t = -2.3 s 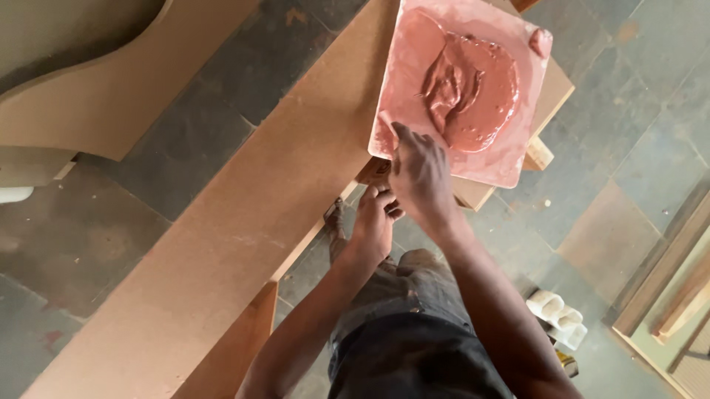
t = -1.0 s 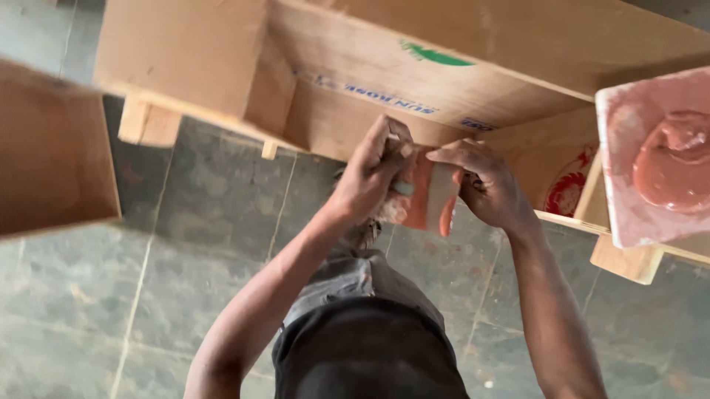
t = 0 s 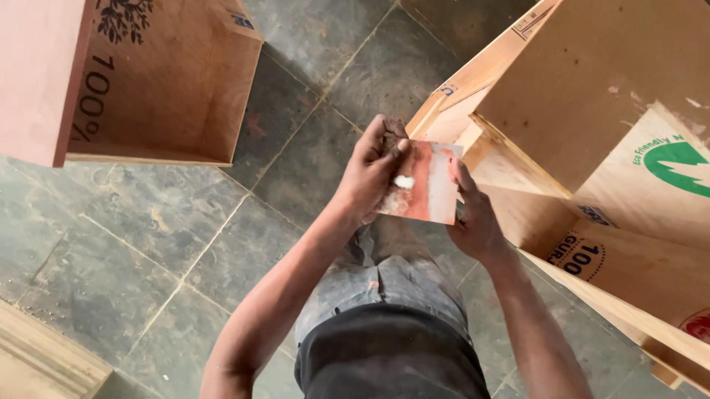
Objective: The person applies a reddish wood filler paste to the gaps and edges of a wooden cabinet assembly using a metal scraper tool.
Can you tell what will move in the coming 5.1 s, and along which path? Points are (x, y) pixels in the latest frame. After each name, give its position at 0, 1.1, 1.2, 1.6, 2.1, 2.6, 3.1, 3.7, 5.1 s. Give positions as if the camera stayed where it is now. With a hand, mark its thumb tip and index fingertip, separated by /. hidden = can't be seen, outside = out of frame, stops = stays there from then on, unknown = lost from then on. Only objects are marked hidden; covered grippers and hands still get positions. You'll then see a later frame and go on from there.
metal scraper stained with red filler: (424, 182) (384, 63) (376, 63) (376, 65) (391, 91) (387, 83) (386, 78) (390, 85) (391, 128)
left hand: (405, 143)/(403, 142) (376, 32)/(374, 31) (370, 30)/(367, 31) (372, 34)/(370, 33) (392, 58)/(390, 59) (386, 51)/(384, 54) (388, 45)/(386, 46) (389, 54)/(387, 56) (402, 97)/(400, 95)
right hand: (448, 203)/(450, 163) (571, 91)/(539, 54) (575, 111)/(534, 76) (565, 104)/(550, 79) (495, 194)/(471, 162) (580, 84)/(558, 37) (565, 114)/(553, 73) (558, 136)/(542, 98) (482, 188)/(474, 159)

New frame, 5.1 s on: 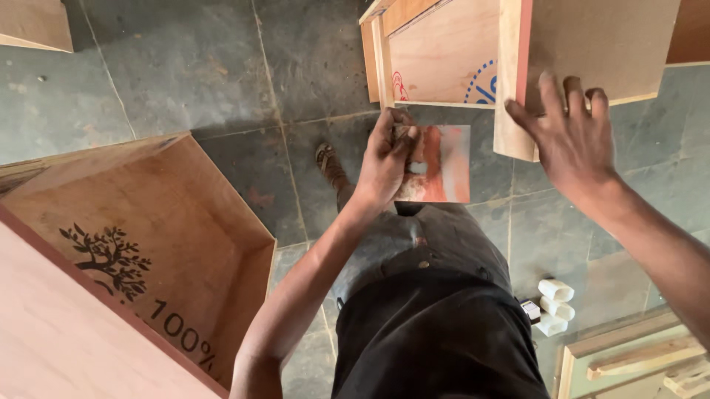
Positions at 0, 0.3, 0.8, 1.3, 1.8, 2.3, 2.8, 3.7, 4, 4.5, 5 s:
metal scraper stained with red filler: (434, 164) (434, 164) (430, 157) (459, 151) (461, 143) (455, 119) outside outside outside outside outside
left hand: (416, 128)/(412, 128) (416, 129)/(412, 131) (408, 121)/(406, 121) (438, 115)/(434, 116) (436, 105)/(435, 104) (442, 72)/(438, 65) outside outside outside outside outside
right hand: (545, 129)/(514, 108) (558, 130)/(523, 114) (578, 25)/outside outside (551, 157)/(526, 139) (448, 141)/(485, 89) outside outside outside outside outside

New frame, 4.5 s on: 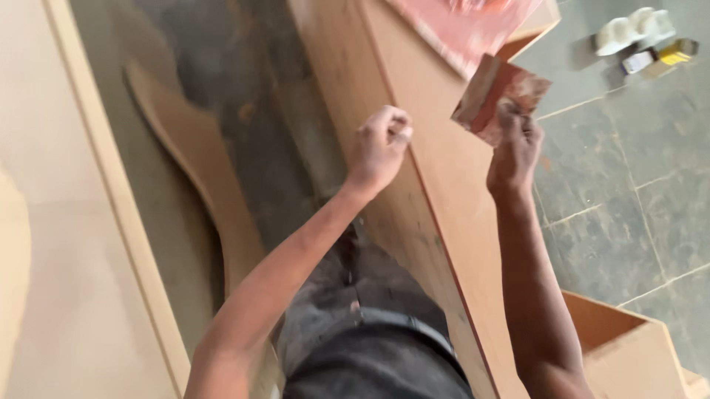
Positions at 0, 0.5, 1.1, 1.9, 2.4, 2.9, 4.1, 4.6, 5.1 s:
metal scraper stained with red filler: (500, 101) (419, 45) (424, 21) (405, 40) (404, 57) (435, 14) (622, 367) outside (628, 329)
left hand: (408, 127)/(406, 124) (391, 3)/outside (395, 31)/outside (394, 27)/outside (393, 30)/outside (388, 21)/outside (505, 273)/(533, 260) (561, 383)/(591, 377) (570, 336)/(600, 330)
right hand: (503, 104)/(495, 100) (414, 64)/(413, 46) (432, 46)/(430, 11) (426, 58)/(409, 43) (422, 65)/(419, 47) (430, 31)/(427, 19) (612, 371)/(631, 368) outside (631, 349)/(627, 334)

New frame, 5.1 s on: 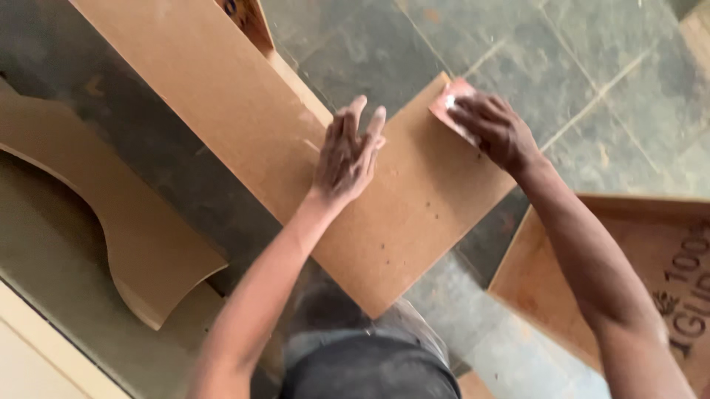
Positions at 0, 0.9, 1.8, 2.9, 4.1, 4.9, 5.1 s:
metal scraper stained with red filler: (458, 109) (494, 127) (456, 80) (433, 39) (418, 52) (469, 143) (525, 175)
left hand: (381, 138)/(384, 107) (395, 190)/(377, 175) (384, 190)/(365, 182) (377, 190)/(361, 181) (376, 184)/(358, 174) stops
right hand: (473, 131)/(453, 113) (504, 131)/(480, 130) (457, 85)/(443, 90) (447, 37)/(438, 38) (445, 41)/(424, 57) (481, 140)/(463, 149) (515, 172)/(497, 179)

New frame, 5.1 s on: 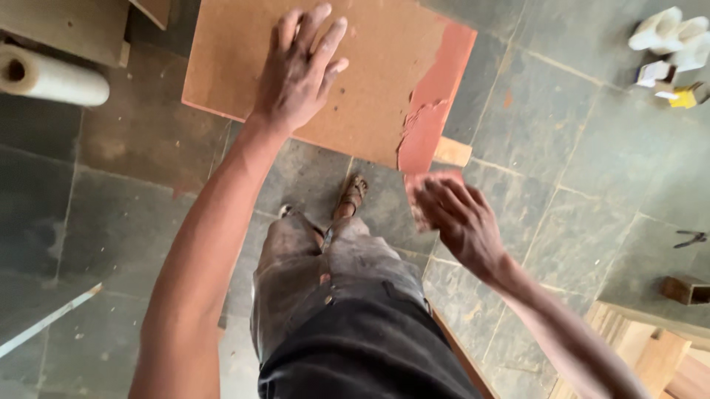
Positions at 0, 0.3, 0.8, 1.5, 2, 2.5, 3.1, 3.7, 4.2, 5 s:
metal scraper stained with red filler: (430, 197) (433, 82) (443, 210) (431, 165) (276, 157) (326, 180) (413, 187) (211, 135) (187, 141) (200, 131)
left hand: (342, 62)/(339, 21) (342, 66)/(340, 26) (342, 94)/(356, 54) (354, 48)/(387, 19) (341, 69)/(378, 52) (323, 62)/(361, 54) (312, 53)/(354, 47) (308, 55)/(348, 53) (290, 53)/(332, 62) (305, 51)/(343, 52)
right hand: (428, 188)/(412, 174) (450, 92)/(432, 84) (439, 233)/(437, 206) (433, 191)/(435, 154) (288, 195)/(300, 158) (325, 204)/(339, 175) (406, 218)/(416, 179) (198, 160)/(232, 132) (171, 168)/(215, 141) (197, 149)/(230, 119)

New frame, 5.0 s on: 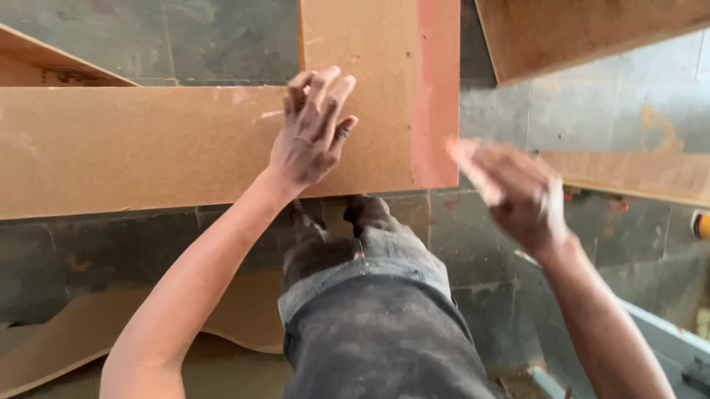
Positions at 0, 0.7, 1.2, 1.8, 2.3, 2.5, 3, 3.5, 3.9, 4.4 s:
metal scraper stained with red filler: (473, 168) outside (420, 205) (393, 59) (402, 136) (406, 176) (389, 139) outside (446, 204) hidden
left hand: (354, 119)/(349, 79) (346, 118)/(339, 75) (340, 110)/(330, 69) (346, 106)/(331, 65) (347, 110)/(333, 66) (343, 110)/(332, 68) (337, 107)/(324, 67) (342, 106)/(330, 65) (346, 105)/(334, 61) (346, 100)/(332, 55)
right hand: (485, 167)/(458, 148) outside (444, 210)/(408, 193) (426, 61)/(397, 45) unknown

